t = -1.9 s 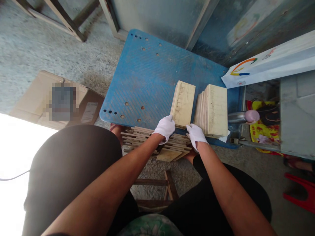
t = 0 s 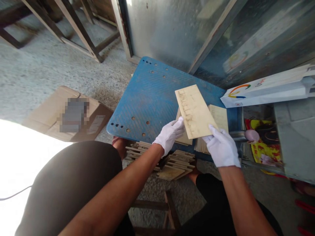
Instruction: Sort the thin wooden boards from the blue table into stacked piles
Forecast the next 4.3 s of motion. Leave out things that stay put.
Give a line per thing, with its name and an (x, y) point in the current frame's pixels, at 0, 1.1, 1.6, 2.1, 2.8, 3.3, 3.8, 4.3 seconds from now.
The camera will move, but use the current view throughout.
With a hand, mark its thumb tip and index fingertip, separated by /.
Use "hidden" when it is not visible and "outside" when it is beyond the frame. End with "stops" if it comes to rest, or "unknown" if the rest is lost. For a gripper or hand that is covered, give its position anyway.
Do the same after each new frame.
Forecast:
thin wooden board with dark edge marks: (196, 111) (221, 195) (176, 186) (171, 179) (174, 175) stops
right hand: (209, 127)/(210, 126) (244, 209)/(240, 190) (180, 190)/(183, 191) (174, 181)/(176, 180) (191, 143)/(191, 143) (189, 141)/(188, 143) (189, 138)/(190, 144) (190, 132)/(191, 132)

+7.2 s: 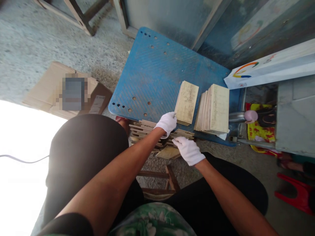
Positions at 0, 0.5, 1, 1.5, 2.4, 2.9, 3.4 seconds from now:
thin wooden board with dark streak: (188, 102) (188, 102) (188, 102) (187, 102) (192, 101) (204, 125) (190, 164)
left hand: (175, 118)/(176, 114) (178, 119)/(177, 113) (180, 119)/(178, 116) (179, 112)/(178, 112) (185, 108)/(187, 112) (170, 105)/(172, 108) (174, 113)/(176, 118)
right hand: (174, 141)/(175, 141) (190, 121)/(189, 121) (190, 120)/(190, 119) (193, 117)/(194, 118) (196, 110)/(194, 107) (222, 141)/(222, 132) (203, 169)/(208, 168)

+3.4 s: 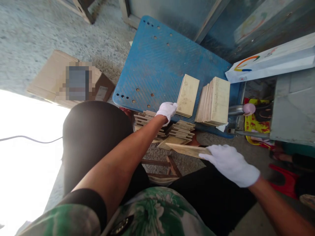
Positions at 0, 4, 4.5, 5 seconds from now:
thin pale wooden board: (188, 95) (165, 149) (165, 144) (172, 143)
right hand: (204, 154)/(208, 154) (169, 148)/(171, 149) (166, 144)/(169, 145) (189, 116)/(189, 118)

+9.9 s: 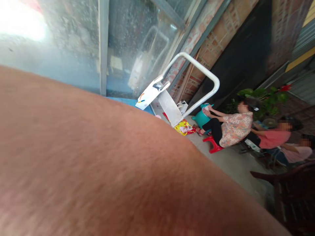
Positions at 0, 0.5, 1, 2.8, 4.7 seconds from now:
thin wooden board with brown smudge: (108, 136) (108, 136) (108, 136) (108, 133) (131, 152)

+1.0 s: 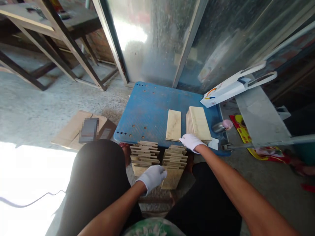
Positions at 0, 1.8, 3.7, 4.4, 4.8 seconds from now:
thin wooden board with brown smudge: (174, 125) (174, 122) (196, 154) (175, 172) (165, 181)

